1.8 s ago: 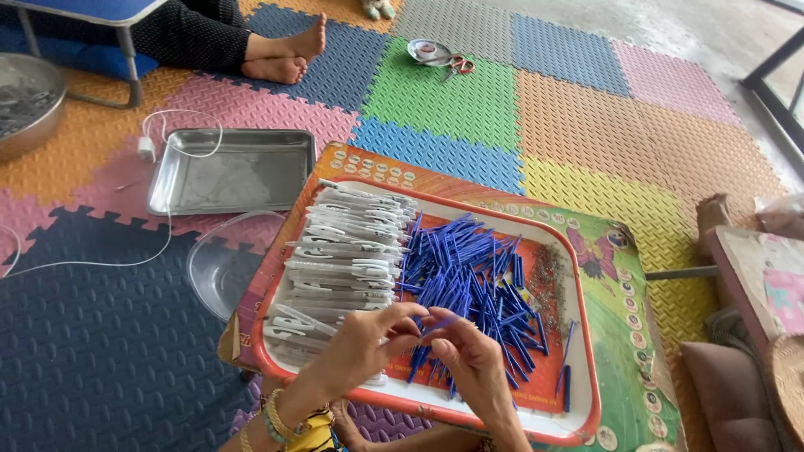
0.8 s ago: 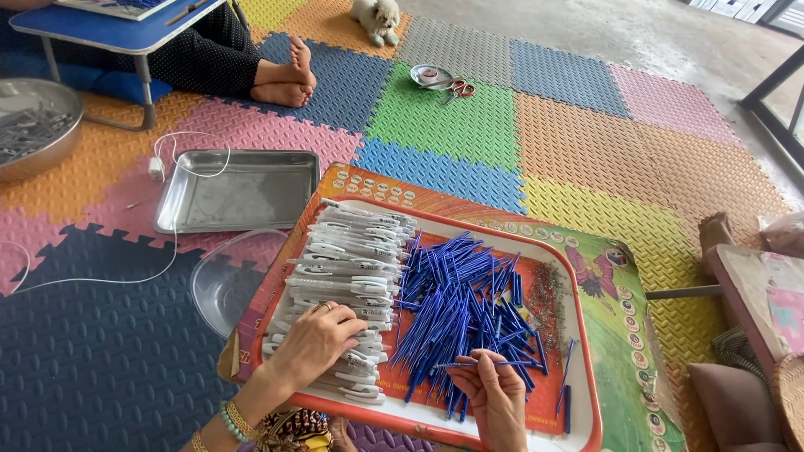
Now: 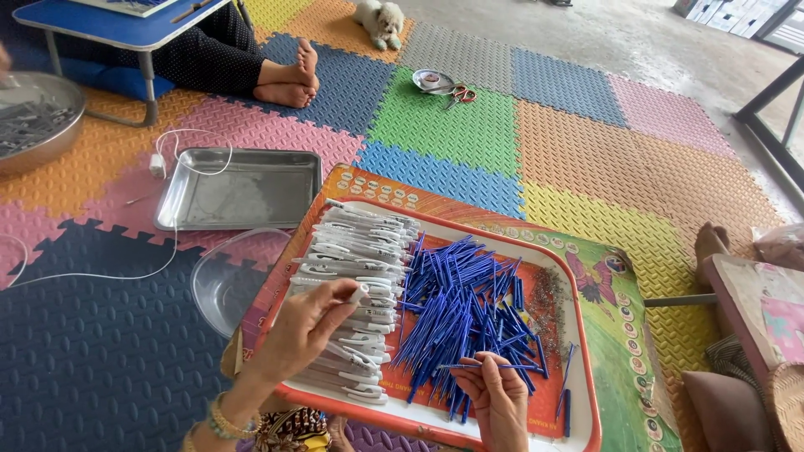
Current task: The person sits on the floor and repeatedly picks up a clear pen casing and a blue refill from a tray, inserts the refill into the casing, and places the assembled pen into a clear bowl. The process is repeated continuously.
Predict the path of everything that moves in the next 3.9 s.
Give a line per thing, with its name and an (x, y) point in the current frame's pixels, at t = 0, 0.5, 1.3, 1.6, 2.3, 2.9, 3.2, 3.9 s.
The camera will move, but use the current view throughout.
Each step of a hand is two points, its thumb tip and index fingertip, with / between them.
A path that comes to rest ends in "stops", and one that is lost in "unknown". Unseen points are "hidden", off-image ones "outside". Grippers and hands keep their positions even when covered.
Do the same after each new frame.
thin blue pen refill: (487, 367) (503, 361) hidden hidden hidden hidden hidden hidden
clear pen casing with white clip: (342, 303) (401, 361) (405, 362) (407, 355) (379, 350) (384, 354) (388, 356) (402, 369)
short blue pen plunger: hidden hidden hidden hidden hidden (451, 321) (428, 358) (482, 351)
left hand: (353, 308)/(361, 287) (417, 363)/(438, 346) (413, 364)/(432, 349) (415, 366)/(430, 343) (387, 356)/(399, 332) (396, 362)/(408, 338) (414, 368)/(419, 358) (427, 381)/(424, 338)
right hand: (489, 362)/(476, 353) (498, 358)/(486, 350) (553, 347)/(553, 336) (558, 351)/(565, 355) (448, 335)/(442, 323) (455, 325)/(450, 312) (429, 364)/(430, 358) (490, 362)/(485, 346)

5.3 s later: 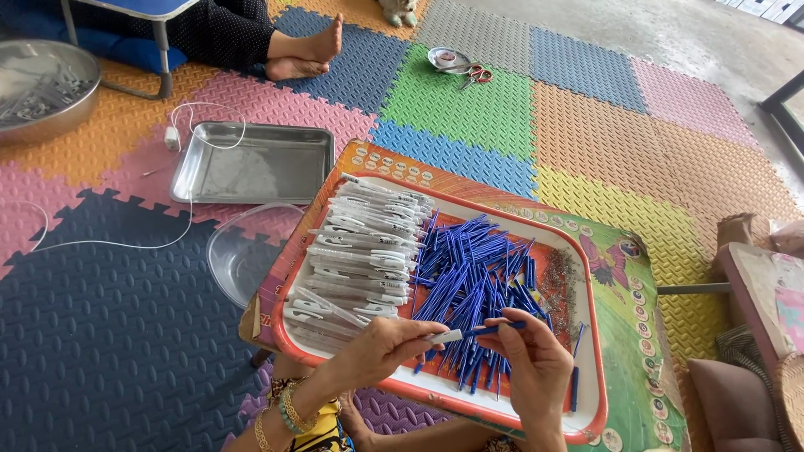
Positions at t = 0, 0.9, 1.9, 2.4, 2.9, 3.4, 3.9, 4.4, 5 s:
clear pen casing with white clip: (425, 342) (423, 344) (204, 262) (269, 255) stops
short blue pen plunger: (495, 328) (480, 329) (201, 223) hidden hidden hidden hidden hidden hidden
thin blue pen refill: hidden hidden hidden hidden hidden (568, 312) (593, 312) (591, 319) (529, 336)
left hand: (431, 344)/(448, 327) (443, 352)/(453, 339) (208, 247)/(214, 243) (250, 253)/(241, 245) (360, 280)/(367, 253) (435, 369)/(445, 346) (446, 363)/(454, 337) (441, 347)/(448, 323) (450, 345)/(460, 328)
right hand: (505, 328)/(502, 312) (475, 332)/(489, 311) (544, 354)/(536, 349) (512, 334)/(512, 321) (492, 310)/(498, 313) (548, 322)/(562, 330) (573, 317)/(580, 308) (572, 319)/(576, 315) (523, 323)/(489, 333)

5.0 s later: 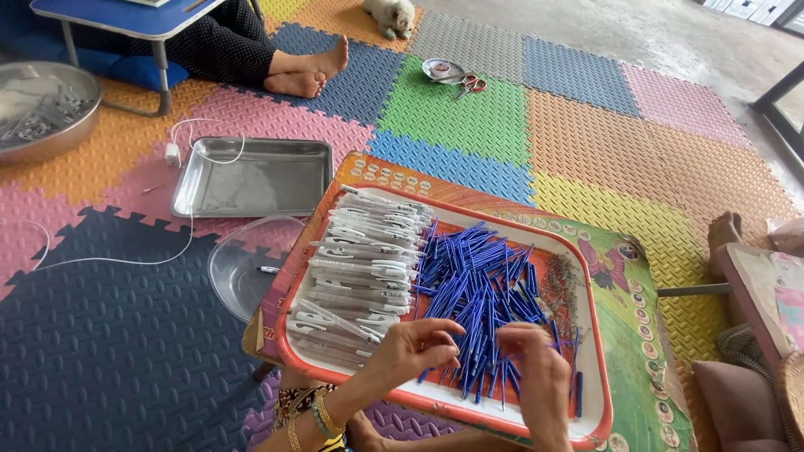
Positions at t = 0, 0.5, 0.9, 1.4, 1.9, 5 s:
thin blue pen refill: (534, 342) (517, 365) (517, 370) (508, 372) (508, 375) outside
left hand: (456, 353)/(465, 335) (446, 339)/(450, 331) (440, 341)/(442, 331) (445, 350)/(449, 341) (445, 354)/(449, 345) (359, 379)/(377, 372)
right hand: (527, 329)/(494, 340) (540, 363)/(502, 356) (542, 367)/(503, 360) (526, 367)/(489, 367) (528, 371)/(490, 370) (567, 440)/(549, 448)

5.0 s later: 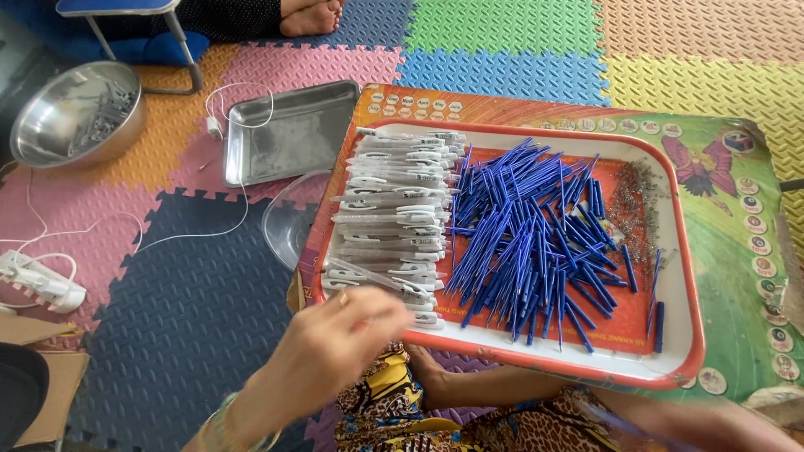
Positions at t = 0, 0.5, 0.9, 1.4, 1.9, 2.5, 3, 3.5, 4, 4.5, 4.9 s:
thin blue pen refill: (622, 424) (486, 308) (479, 302) (487, 307) hidden hidden hidden hidden hidden hidden hidden
clear pen casing with white clip: hidden (380, 289) (383, 288) (425, 323) (456, 340) (470, 326) (467, 336) (472, 342) (470, 346) (476, 337) (395, 307)
short blue pen plunger: (629, 267) (629, 267) (629, 267) (629, 267) (626, 269) (523, 337) (561, 328) (538, 331) (526, 331) (510, 324) (415, 291)
left hand: (379, 337)/(398, 328) (396, 288)/(403, 283) (390, 285)/(406, 279) (431, 330)/(446, 312) (460, 337)/(478, 308) (497, 339)/(504, 316) (487, 348)/(501, 318) (493, 359)/(509, 332) (489, 360)/(501, 347) (494, 351)/(506, 335) (400, 323)/(418, 308)
right hand: (629, 389)/(607, 396) (466, 304)/(461, 287) (459, 299)/(452, 284) (451, 321)/(447, 292) (634, 279)/(640, 267) (541, 350)/(523, 329) (574, 333)/(565, 321) (545, 332)/(540, 323) (524, 336)/(523, 327) (528, 342)/(523, 321) (586, 329)/(589, 306)

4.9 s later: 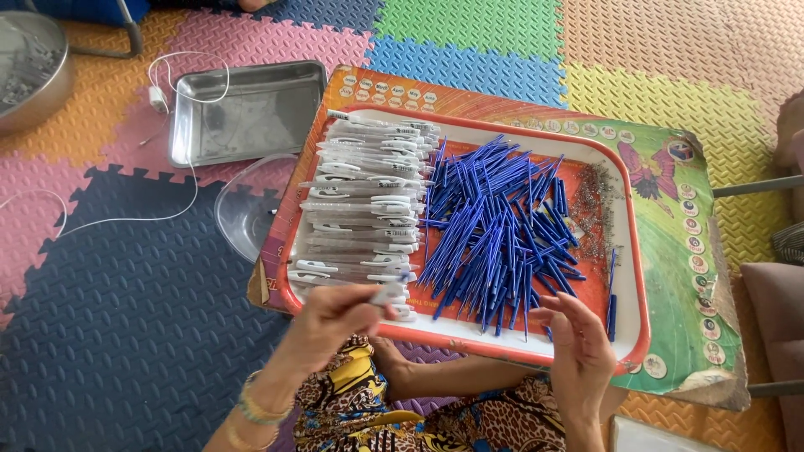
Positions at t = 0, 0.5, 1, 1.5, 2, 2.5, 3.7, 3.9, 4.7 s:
clear pen casing with white clip: (374, 298) (418, 322) (351, 313) (232, 235) (239, 258) (246, 280) hidden hidden hidden
short blue pen plunger: (402, 281) (453, 301) hidden hidden hidden hidden hidden hidden hidden
thin blue pen refill: hidden hidden hidden hidden hidden hidden (527, 310) (571, 283) (571, 291)
left hand: (380, 315)/(398, 298) (429, 333)/(446, 310) (354, 320)/(373, 325) (237, 226)/(238, 223) (302, 288)/(282, 251) (261, 279)/(257, 260) (502, 299)/(508, 280) (493, 296)/(498, 286) (490, 294)/(495, 284)
right hand: (558, 319)/(561, 297) (463, 318)/(458, 291) (509, 314)/(512, 281) (509, 318)/(526, 291) (509, 313)/(526, 282) (516, 253)/(525, 233) (525, 300)/(526, 283) (555, 289)/(551, 280) (566, 289)/(565, 287)

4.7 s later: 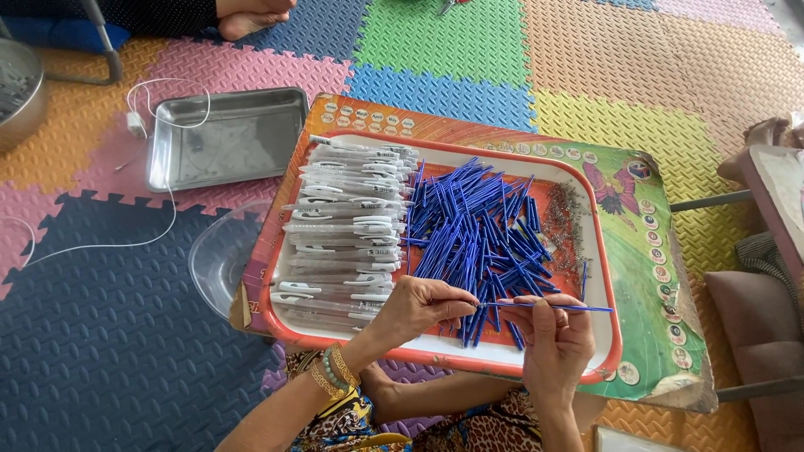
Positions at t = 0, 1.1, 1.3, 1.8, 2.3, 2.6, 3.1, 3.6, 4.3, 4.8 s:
thin blue pen refill: (546, 306) (438, 267) (435, 266) (480, 264) hidden hidden hidden hidden hidden hidden
clear pen casing with white clip: hidden (353, 267) (351, 270) (401, 295) (432, 300) (430, 305) (431, 312) (430, 325) (428, 332) (418, 334)
short blue pen plunger: hidden hidden hidden hidden (514, 285) (518, 279) (490, 302) (501, 304) (484, 310) (459, 316)
left hand: (471, 312)/(476, 303) (375, 276)/(378, 264) (377, 276)/(382, 265) (419, 303)/(431, 277) (439, 307)/(455, 279) (446, 318)/(458, 284) (466, 324)/(467, 313) (455, 339)/(466, 304) (455, 346)/(466, 326) (443, 343)/(456, 322)
right hand: (542, 305)/(541, 303) (426, 269)/(425, 265) (425, 268)/(424, 264) (450, 276)/(448, 268) (506, 294)/(507, 281) (516, 286)/(510, 277) (500, 303)/(493, 290) (515, 301)/(509, 295) (483, 308)/(484, 303) (471, 325)/(463, 306)

